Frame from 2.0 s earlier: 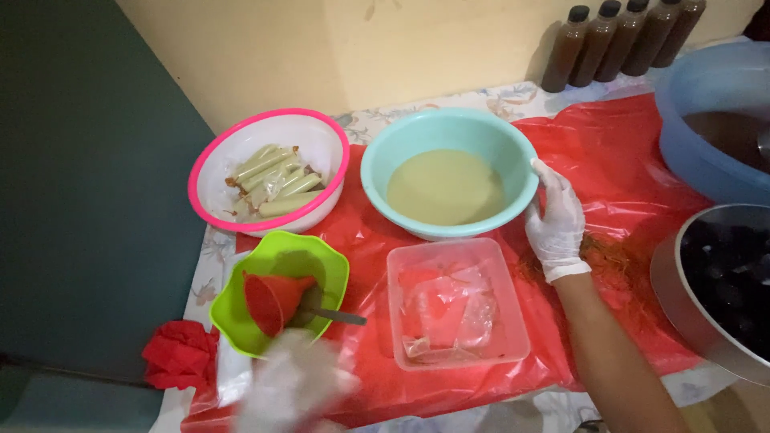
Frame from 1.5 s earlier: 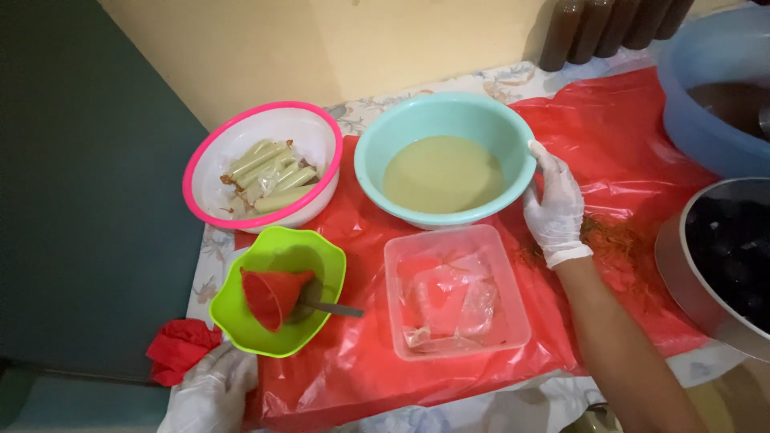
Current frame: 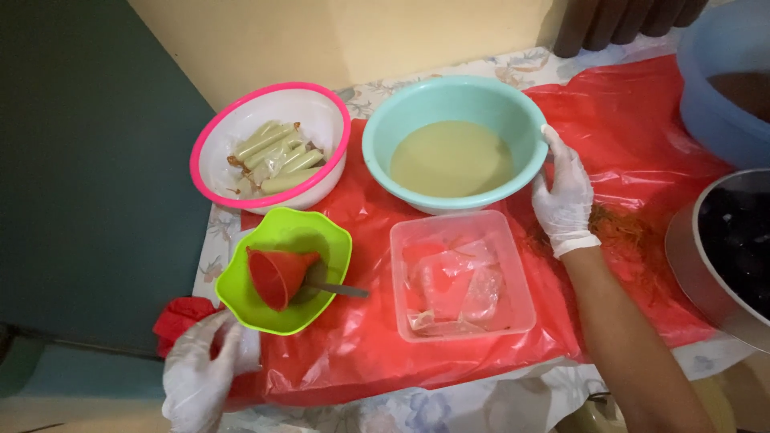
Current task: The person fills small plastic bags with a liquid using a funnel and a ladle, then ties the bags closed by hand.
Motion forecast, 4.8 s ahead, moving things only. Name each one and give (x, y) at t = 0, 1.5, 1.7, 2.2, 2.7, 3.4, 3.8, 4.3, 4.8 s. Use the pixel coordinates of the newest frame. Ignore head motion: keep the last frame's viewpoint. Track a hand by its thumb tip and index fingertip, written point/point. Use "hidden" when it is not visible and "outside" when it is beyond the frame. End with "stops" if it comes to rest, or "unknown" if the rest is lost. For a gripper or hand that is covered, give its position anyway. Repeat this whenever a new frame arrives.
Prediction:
narrow clear plastic bag: hidden (346, 287) (356, 290) (379, 272) (367, 243) (386, 249) (385, 256) (431, 367) (421, 343)
left hand: (232, 326)/(230, 316) (314, 278)/(332, 271) (330, 281)/(351, 272) (358, 249)/(381, 248) (298, 216)/(322, 229) (287, 224)/(310, 244) (286, 237)/(312, 247) (434, 344)/(452, 296) (441, 312)/(438, 313)
right hand: (539, 172)/(547, 129) (656, 94)/(627, 79) (683, 75)/(627, 61) (466, 199)/(431, 159) (437, 272)/(421, 248) (502, 249)/(451, 223) (468, 265)/(463, 228) (450, 340)/(429, 302) (480, 276)/(450, 244)

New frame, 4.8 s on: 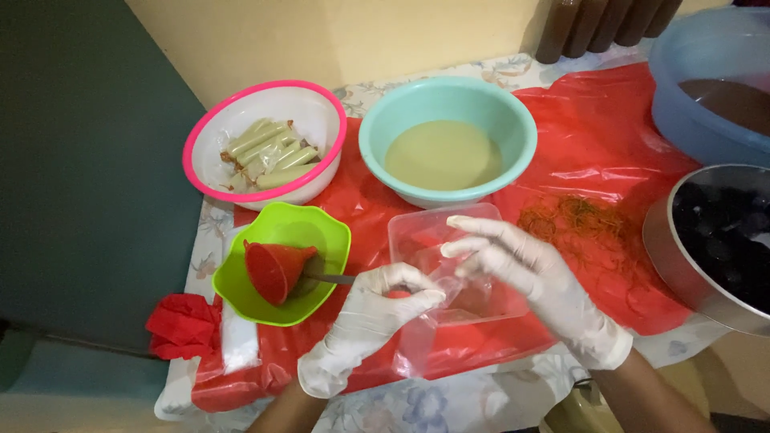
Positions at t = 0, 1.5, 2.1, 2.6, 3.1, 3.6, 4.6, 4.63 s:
red plastic funnel: (276, 269) (276, 269) (276, 269) (276, 269) (236, 220) (487, 168) (441, 181) (439, 181)
narrow clear plastic bag: (422, 325) (425, 328) (422, 315) (444, 286) (450, 284) (442, 296) stops
left hand: (440, 295)/(438, 296) (442, 292)/(434, 295) (440, 272)/(453, 269) (456, 229)/(464, 232) (460, 253)/(462, 248) (449, 243)/(456, 234) (452, 244)/(459, 241) (452, 244)/(459, 245)
right hand: (479, 256)/(449, 228) (447, 282)/(439, 248) (484, 241)/(482, 200) (277, 266)/(259, 264) (300, 261)/(308, 254) (533, 214)/(535, 200) (490, 218)/(479, 200) (490, 217)/(479, 201)

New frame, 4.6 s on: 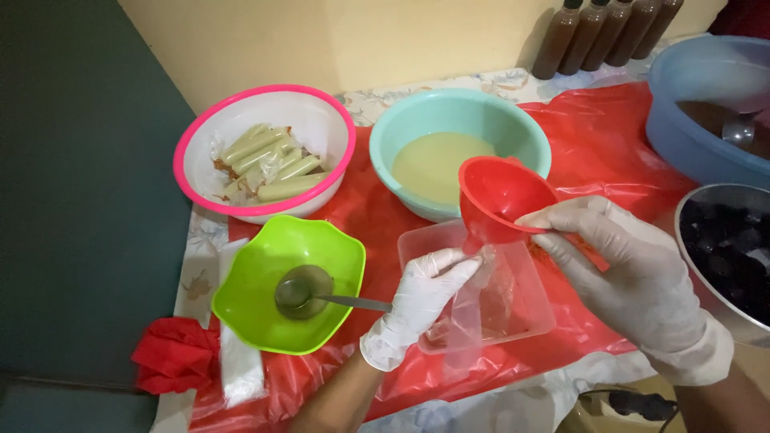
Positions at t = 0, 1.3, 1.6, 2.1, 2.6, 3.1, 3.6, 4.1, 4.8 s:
red plastic funnel: (502, 204) (470, 213) (473, 211) (420, 185) (447, 140) (474, 169) (428, 176) (448, 184) (451, 183)
metal spoon: (327, 297) (308, 291) (301, 287) (431, 135) (496, 144) (480, 157) (467, 169) (482, 124) (509, 139)
narrow clear plastic bag: (463, 316) (469, 303) (470, 301) (460, 306) (456, 252) (465, 263) (450, 263) (439, 268) (441, 264)
left hand: (477, 262)/(483, 263) (471, 256)/(472, 256) (475, 255)/(474, 259) (438, 229)/(445, 217) (461, 188)/(468, 179) (478, 214)/(484, 201) (449, 219)/(457, 209) (448, 227)/(451, 214) (452, 223)/(460, 217)
right hand: (538, 239)/(529, 223) (363, 283)/(356, 292) (338, 272)/(339, 284) (469, 179)/(456, 151) (514, 155)/(495, 147) (516, 143)/(508, 142) (480, 155)/(472, 149) (510, 135)/(499, 125) (543, 145)/(527, 142)

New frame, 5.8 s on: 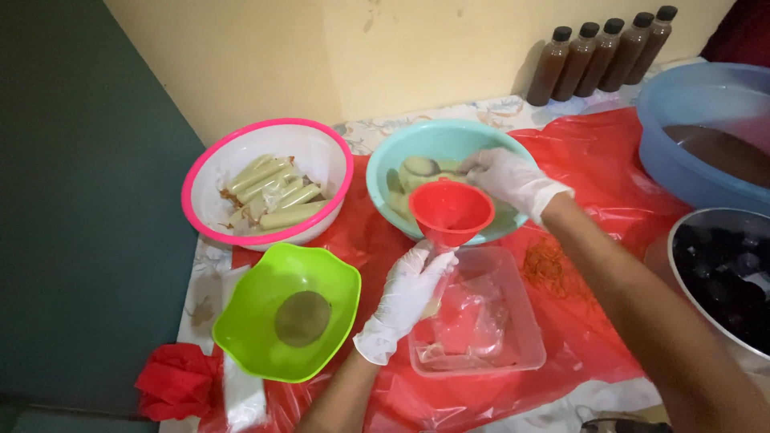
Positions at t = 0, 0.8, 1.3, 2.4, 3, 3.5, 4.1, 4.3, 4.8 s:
metal spoon: (443, 170) (488, 170) (471, 178) (477, 151) (475, 167) (479, 158) (483, 147) (480, 158) (475, 159)
right hand: (468, 176)/(458, 175) (529, 173)/(516, 173) (487, 182)/(482, 182) (514, 158)/(502, 157) (499, 179)/(489, 171) (466, 192)/(456, 192) (516, 152)/(504, 144) (523, 164)/(511, 169) (506, 171)/(492, 163)

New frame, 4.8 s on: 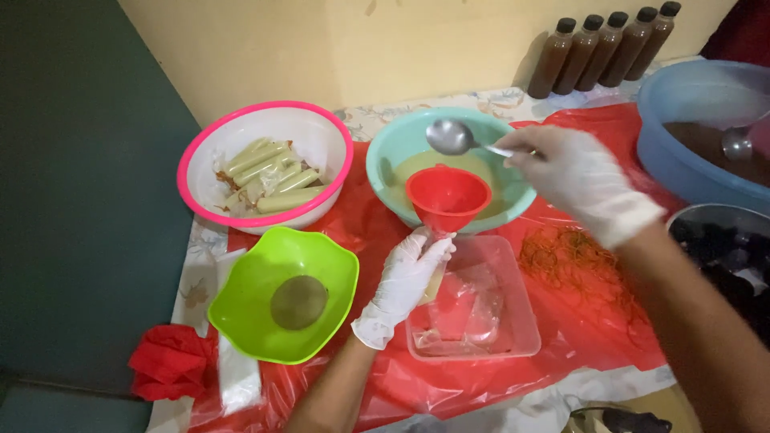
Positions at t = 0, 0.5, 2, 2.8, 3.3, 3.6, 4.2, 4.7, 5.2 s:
metal spoon: (480, 146) hidden (466, 164) hidden hidden hidden hidden hidden hidden
right hand: (511, 158)/(497, 150) (463, 193)/(453, 195) (493, 173)/(480, 170) (465, 209)/(463, 208) (461, 209)/(463, 206) (461, 203)/(461, 201) stops

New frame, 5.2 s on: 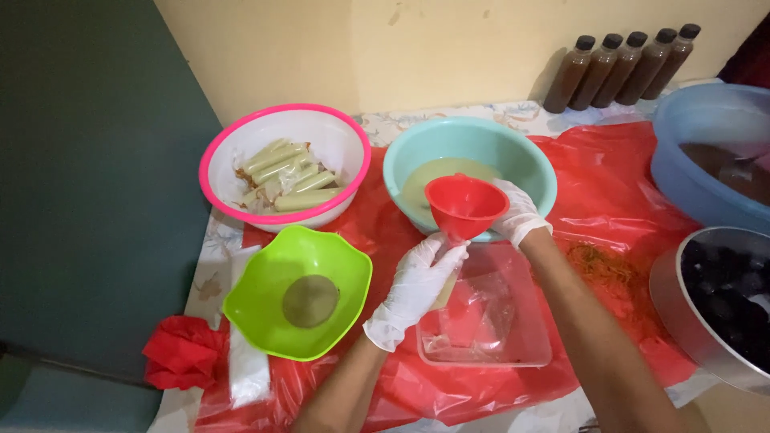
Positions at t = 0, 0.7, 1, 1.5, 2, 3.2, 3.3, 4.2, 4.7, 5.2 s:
red plastic funnel: (466, 207) (462, 208) (461, 207) (458, 204) stops
right hand: (475, 209)/(477, 209) (474, 209)/(476, 209) (474, 209)/(477, 209) (475, 209)/(478, 210) (476, 207)/(477, 210) (471, 206)/(477, 214) (472, 208)/(478, 216) (476, 208)/(481, 214) (477, 193)/(470, 189) (520, 160)/(509, 157)

